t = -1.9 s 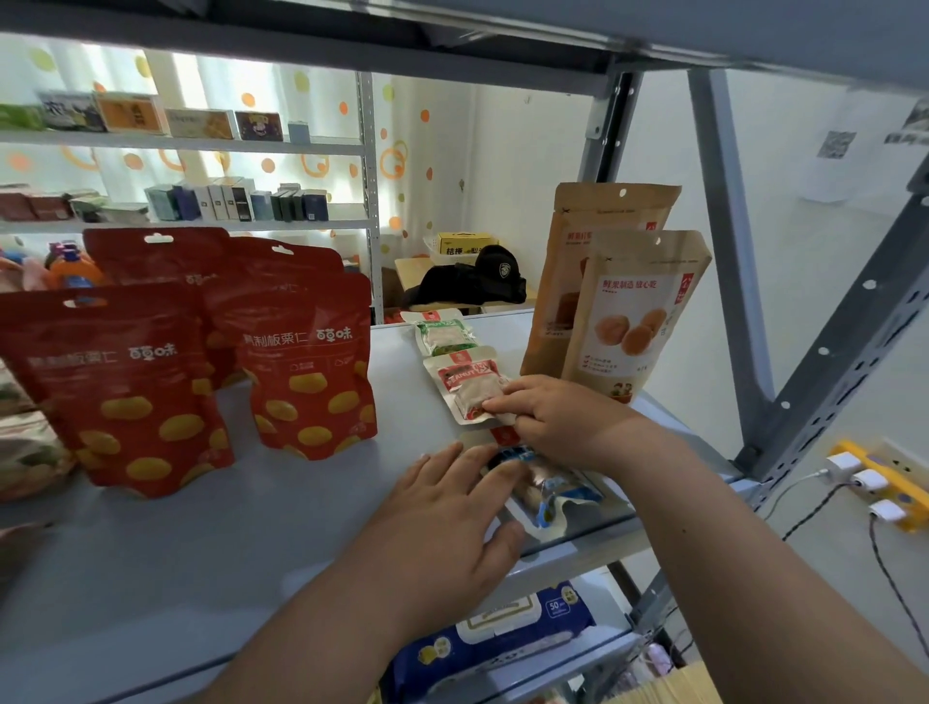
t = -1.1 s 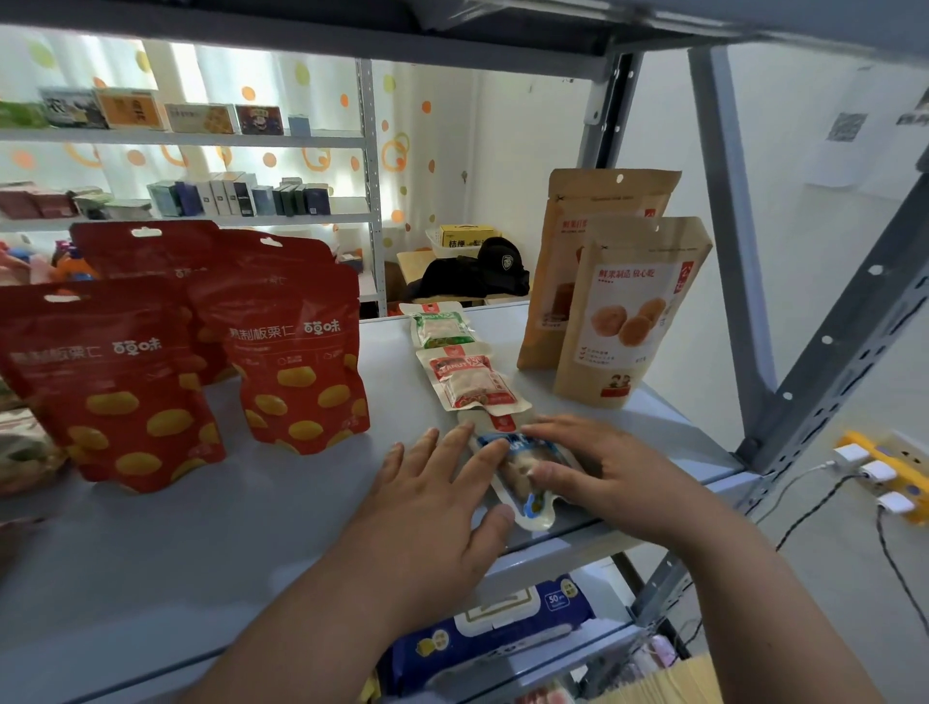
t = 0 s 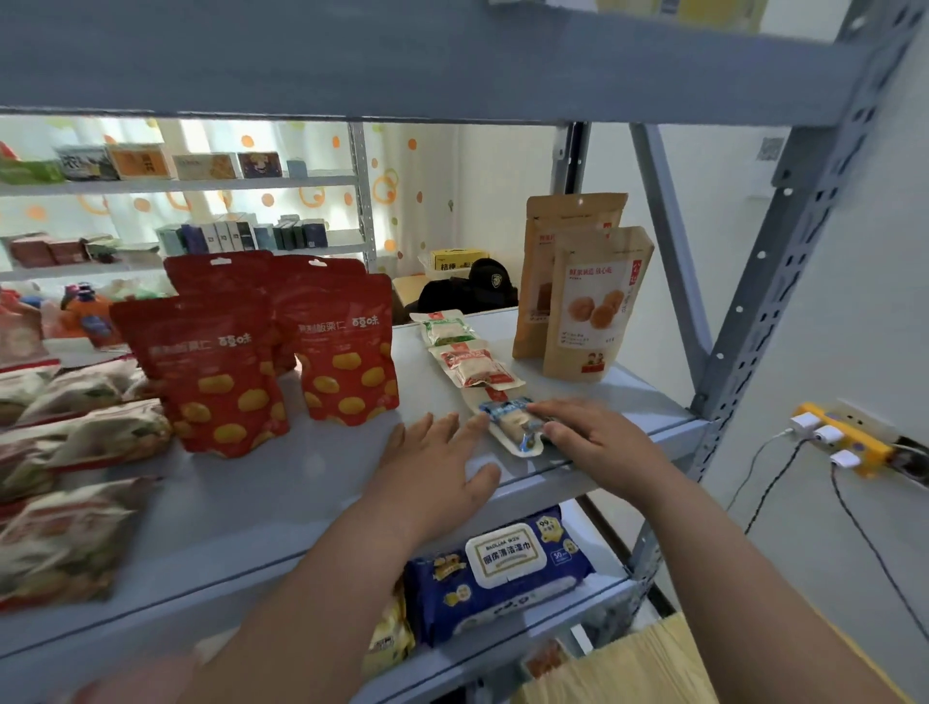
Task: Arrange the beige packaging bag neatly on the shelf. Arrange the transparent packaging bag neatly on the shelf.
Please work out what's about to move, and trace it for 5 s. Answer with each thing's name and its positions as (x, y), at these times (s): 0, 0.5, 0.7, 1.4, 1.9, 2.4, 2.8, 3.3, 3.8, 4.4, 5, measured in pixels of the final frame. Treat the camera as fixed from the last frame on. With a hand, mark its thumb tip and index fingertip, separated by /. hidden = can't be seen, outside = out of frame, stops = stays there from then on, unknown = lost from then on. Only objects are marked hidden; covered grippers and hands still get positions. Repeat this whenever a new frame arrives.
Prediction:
blue-label clear snack packet: (511, 421) (529, 420) (529, 420) (529, 420) (529, 420) (518, 423) (520, 419) (530, 421) (521, 414) stops
red-label clear snack packet: (473, 366) (473, 366) (473, 366) (473, 366) (473, 366) (494, 366) (497, 370) (503, 375) (520, 375) (482, 365) (482, 365)
red chestnut pouch: (343, 351) (343, 351) (343, 351) (343, 351) (343, 351) (343, 351) (343, 351) (343, 351) (343, 351) (343, 351) (375, 345)
red chestnut pouch: (319, 270) (319, 270) (319, 270) (319, 270) (319, 270) (319, 270) (319, 270) (319, 270) (319, 270) (319, 270) (325, 314)
left hand: (493, 459)/(485, 407) (495, 416)/(483, 385) (521, 333)/(511, 308) (527, 325)/(526, 328) (523, 315)/(526, 317) (483, 343)/(459, 326) (481, 342)/(464, 327) (505, 358)/(502, 356) (523, 351)/(517, 356) (313, 199)/(342, 196) (350, 264)/(351, 267)
right hand: (548, 421)/(527, 403) (586, 373)/(581, 355) (634, 327)/(639, 309) (632, 347)/(617, 348) (637, 344)/(627, 338) (509, 392)/(511, 367) (511, 419)/(506, 386) (522, 421)/(518, 391) (522, 403)/(511, 391) (392, 298)/(388, 266) (403, 280)/(391, 276)

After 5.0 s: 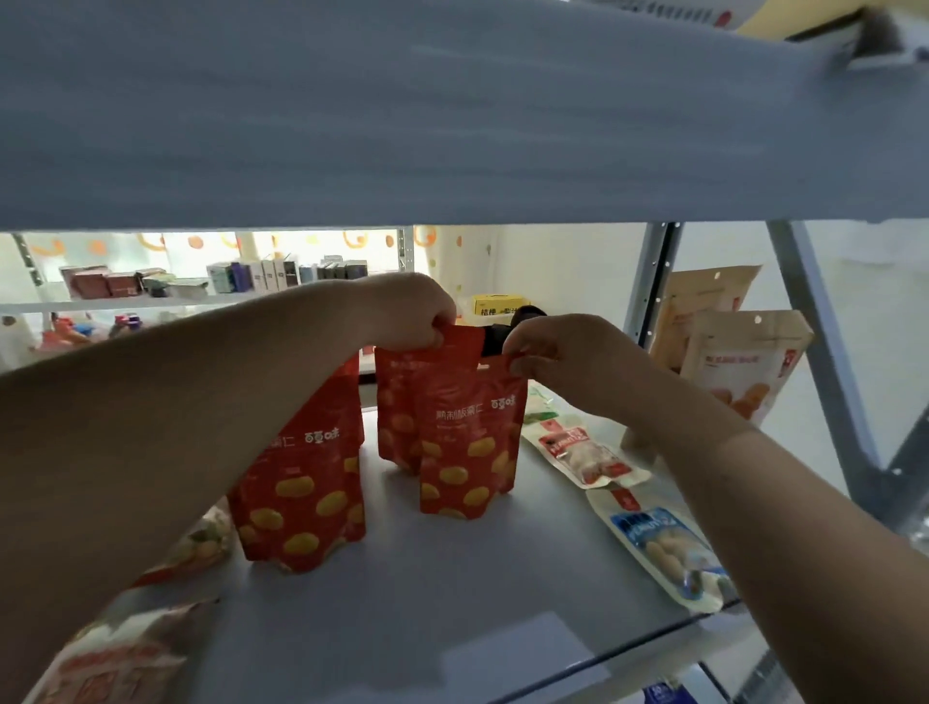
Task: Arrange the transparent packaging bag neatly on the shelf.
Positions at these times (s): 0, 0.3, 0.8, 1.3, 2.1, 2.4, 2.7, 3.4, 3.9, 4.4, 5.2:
red chestnut pouch: (470, 437) (492, 429) (492, 427) (496, 426) (485, 440) stops
red chestnut pouch: (411, 395) (441, 382) (461, 362) (460, 357) (517, 336) stops
red chestnut pouch: (302, 486) (302, 486) (302, 486) (302, 486) (292, 473) (316, 460) (353, 452) (380, 454) (384, 452) (384, 446) (372, 452)
red chestnut pouch: (496, 393) (496, 393) (496, 393) (496, 393) (266, 360) (281, 358) (316, 363) (348, 364) (357, 358) (367, 356) (351, 364)
left hand: (438, 336)/(437, 338) (471, 327)/(469, 329) (483, 336)/(478, 346) (470, 338)/(470, 345) (289, 349)/(296, 330) (296, 342)/(309, 337) (334, 352)/(347, 342) (350, 356)/(364, 348) (343, 365)/(357, 356) (341, 368)/(355, 360) (278, 374)/(295, 337)
right hand: (510, 364)/(501, 362) (536, 356)/(525, 357) (530, 350)/(514, 350) (536, 352)/(518, 348) (326, 381)/(307, 366) (358, 368)/(337, 370) (395, 365)/(373, 369) (417, 366)/(395, 366) (425, 367)/(400, 364) (421, 360)/(398, 362) (390, 379)/(375, 347)

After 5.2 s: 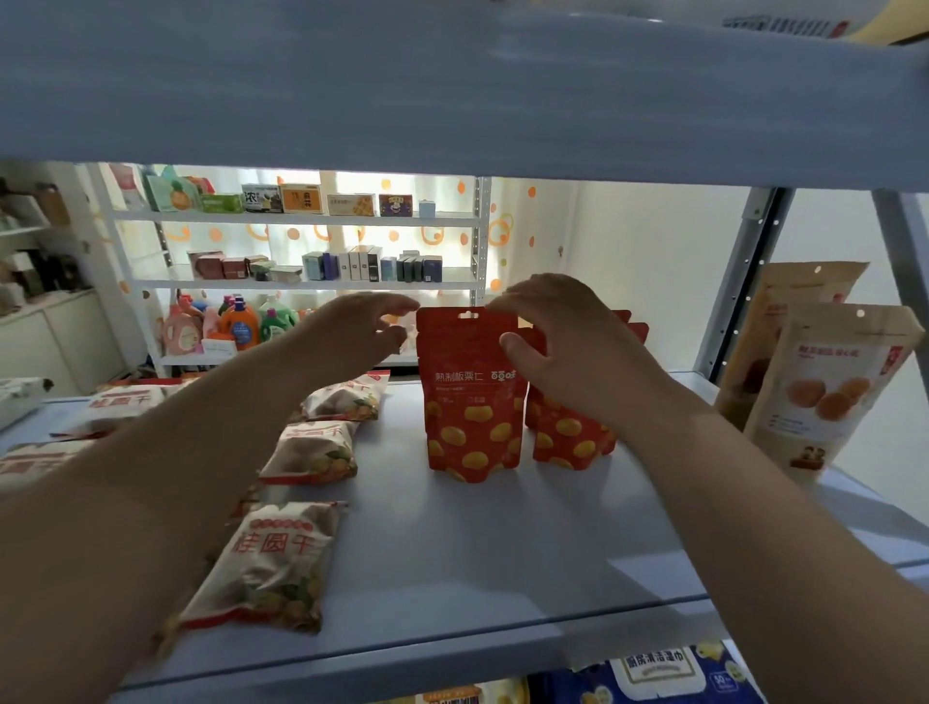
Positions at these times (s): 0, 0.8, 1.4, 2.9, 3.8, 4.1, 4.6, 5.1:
dried longan bag: (271, 566) (271, 566) (271, 566) (271, 566) (331, 568) (353, 559) (362, 560) (362, 560)
dried longan bag: (312, 451) (312, 451) (317, 452) (351, 458) stops
dried longan bag: (345, 398) (325, 395) (343, 388) (360, 393) stops
dried longan bag: (114, 609) (114, 609) (114, 609) (114, 609) (114, 609) (146, 595) (192, 573) (181, 543)
left hand: (403, 330)/(416, 302) (297, 496)/(307, 430) (314, 501)/(326, 436) (343, 404)/(362, 382) (323, 428)/(338, 411) (301, 553)/(334, 487) (228, 564)/(245, 491) (228, 562)/(249, 491)
right hand: (505, 334)/(492, 308) (326, 393)/(327, 376) (325, 397)/(331, 376) (253, 493)/(284, 441) (300, 554)/(324, 493) (352, 490)/(348, 452) (323, 469)/(307, 446) (267, 461)/(211, 460)

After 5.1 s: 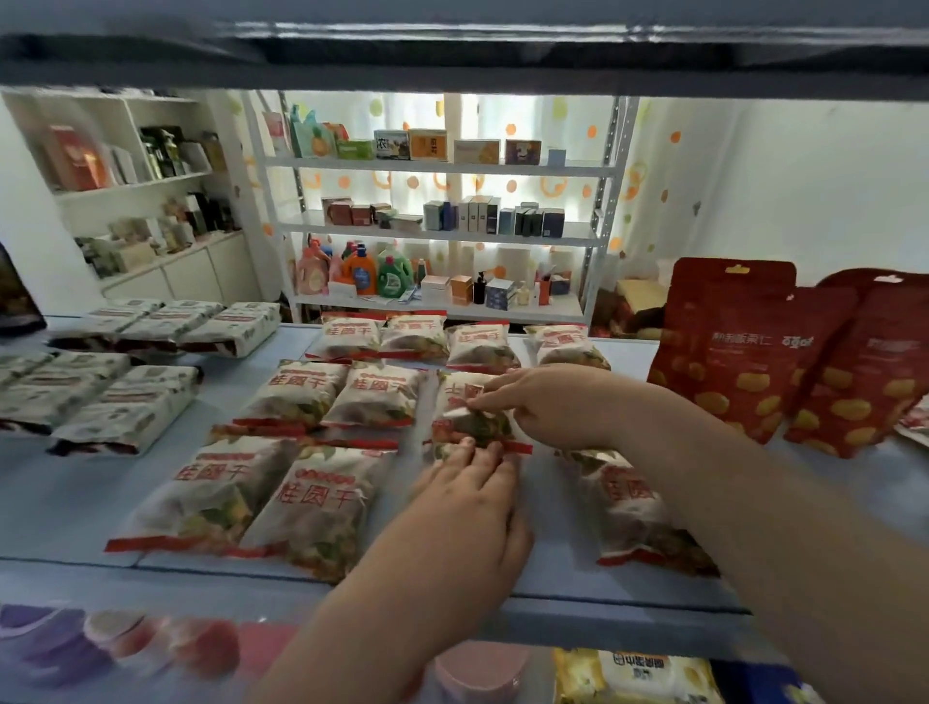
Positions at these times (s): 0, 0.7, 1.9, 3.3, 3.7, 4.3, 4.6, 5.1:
dried longan bag: (472, 472) (477, 502) (505, 506) (492, 511) stops
dried longan bag: (472, 411) (483, 408) (505, 411) stops
dried longan bag: (319, 505) (319, 505) (319, 505) (319, 505) (374, 508) (395, 501) (373, 501) (373, 501)
dried longan bag: (374, 396) (374, 396) (374, 396) (403, 389) (403, 406) (396, 399) (407, 401) (407, 401)
dried longan bag: (203, 494) (203, 494) (203, 494) (203, 494) (203, 494) (203, 494) (247, 487) (246, 486)
left hand: (525, 498)/(521, 432) (505, 511)/(504, 451) (497, 516)/(522, 453) (412, 426)/(412, 359) (380, 519)/(390, 490) (404, 486)/(409, 432) (221, 469)/(258, 430) (201, 502)/(254, 465)
right hand: (516, 405)/(459, 397) (496, 412)/(450, 380) (472, 342)/(460, 310) (411, 339)/(396, 321) (403, 393)/(377, 372) (398, 386)/(372, 368) (309, 382)/(282, 355) (293, 393)/(262, 376)

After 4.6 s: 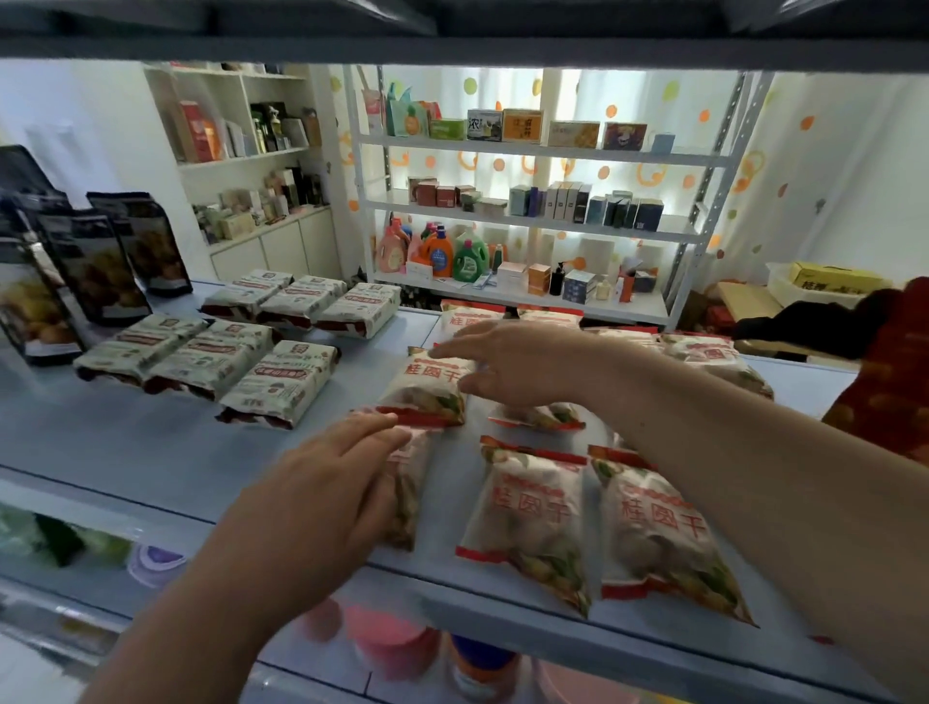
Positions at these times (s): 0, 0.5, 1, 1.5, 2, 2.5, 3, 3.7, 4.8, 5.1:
dried longan bag: (836, 580) (836, 580) (836, 580) (836, 580) (836, 580) (836, 580) (836, 580) (836, 580) (806, 521) (792, 533)
dried longan bag: (665, 533) (665, 533) (665, 533) (665, 533) (665, 533) (665, 533) (665, 533) (669, 566) (707, 584) (736, 570)
dried longan bag: (657, 430) (657, 430) (657, 430) (657, 430) (657, 430) (657, 430) (657, 430) (657, 430) (673, 440) (644, 422)
dried longan bag: (530, 518) (530, 518) (530, 518) (530, 518) (530, 518) (538, 532) (514, 506) hidden (512, 498) (512, 498)
dried longan bag: (537, 414) (537, 414) (537, 414) (537, 414) (537, 414) (522, 390) (533, 395) stops
dried longan bag: (399, 479) (399, 478) (386, 492) (386, 492) (386, 492) (398, 501) (422, 497) (382, 485) stops
left hand: (393, 464)/(419, 425) (374, 495)/(414, 461) (423, 409)/(455, 368) (424, 425)/(456, 372) (425, 425)/(456, 379) (416, 445)/(452, 402) (433, 525)/(472, 458) (644, 536)/(677, 485) (707, 468)/(723, 442) (781, 619)/(749, 562)
right hand: (455, 377)/(426, 345) (434, 384)/(402, 364) (448, 320)/(434, 295) (450, 326)/(446, 316) (445, 322)/(441, 313) (470, 422)/(479, 388) (525, 516)/(531, 445) (655, 643)/(659, 544) (762, 602)/(752, 510) (807, 619)/(792, 533)

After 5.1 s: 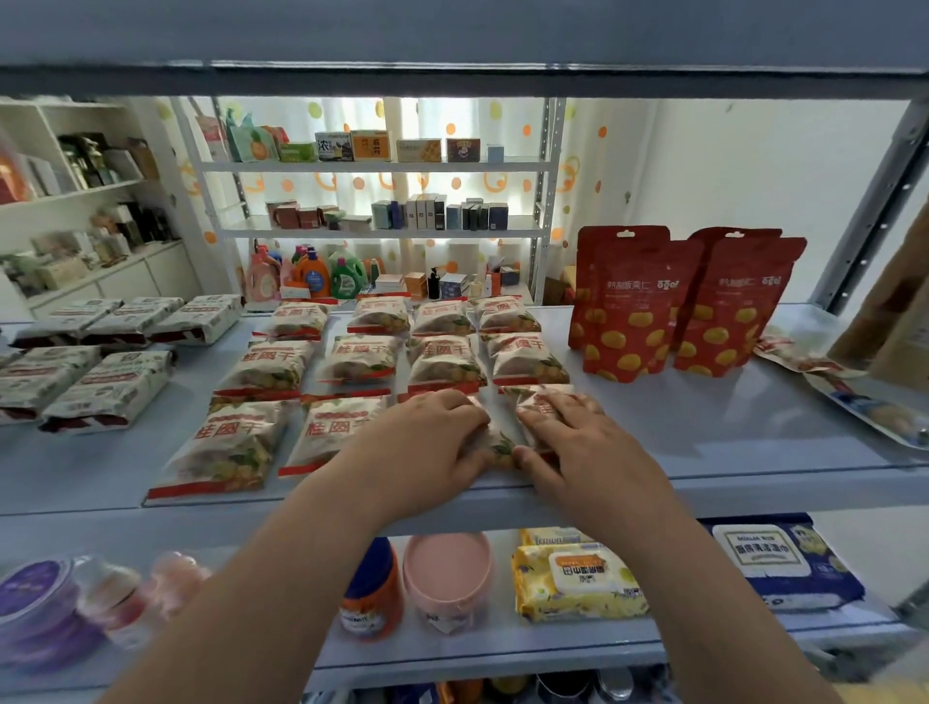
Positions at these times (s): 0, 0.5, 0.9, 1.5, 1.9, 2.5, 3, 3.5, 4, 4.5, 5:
dried longan bag: (549, 414) (550, 412) (581, 411) (581, 411) hidden hidden hidden hidden hidden hidden hidden
dried longan bag: (486, 433) (479, 431) (466, 436) (466, 436) (466, 436) (466, 436) (466, 436) hidden hidden hidden hidden
white and brown snack pack: (110, 389) (110, 389) (110, 389) (110, 389) (102, 385) (135, 402) (146, 409) (145, 412) (145, 412) (145, 412) (152, 406)
white and brown snack pack: (36, 382) (36, 382) (36, 382) (36, 382) (27, 379) (37, 402) (42, 404) (32, 411) (32, 411) (32, 411) (41, 406)
white and brown snack pack: (197, 318) (197, 318) (197, 318) (197, 318) (197, 318) (197, 318) (197, 318) (182, 320) (192, 326) (146, 319) (146, 319)
white and brown snack pack: (128, 319) (128, 319) (128, 319) (128, 319) (128, 319) (128, 319) (128, 319) (133, 324) (136, 329) (89, 319) (89, 319)
left hand: (494, 444)/(490, 423) (474, 446)/(492, 417) (398, 437)/(409, 388) (25, 458)/(40, 410) outside outside/(30, 415) outside/(47, 411) (106, 327)/(143, 302) (124, 336)/(162, 325) (47, 350)/(98, 318) (43, 406)/(82, 354)
right hand: (518, 445)/(520, 401) (530, 430)/(525, 398) (471, 440)/(466, 390) (106, 443)/(117, 396) (5, 433)/(30, 375) (77, 440)/(73, 422) (104, 431)/(100, 433) (147, 326)/(143, 302) (192, 330)/(175, 327) (31, 376)/(92, 342) (51, 415)/(124, 360)

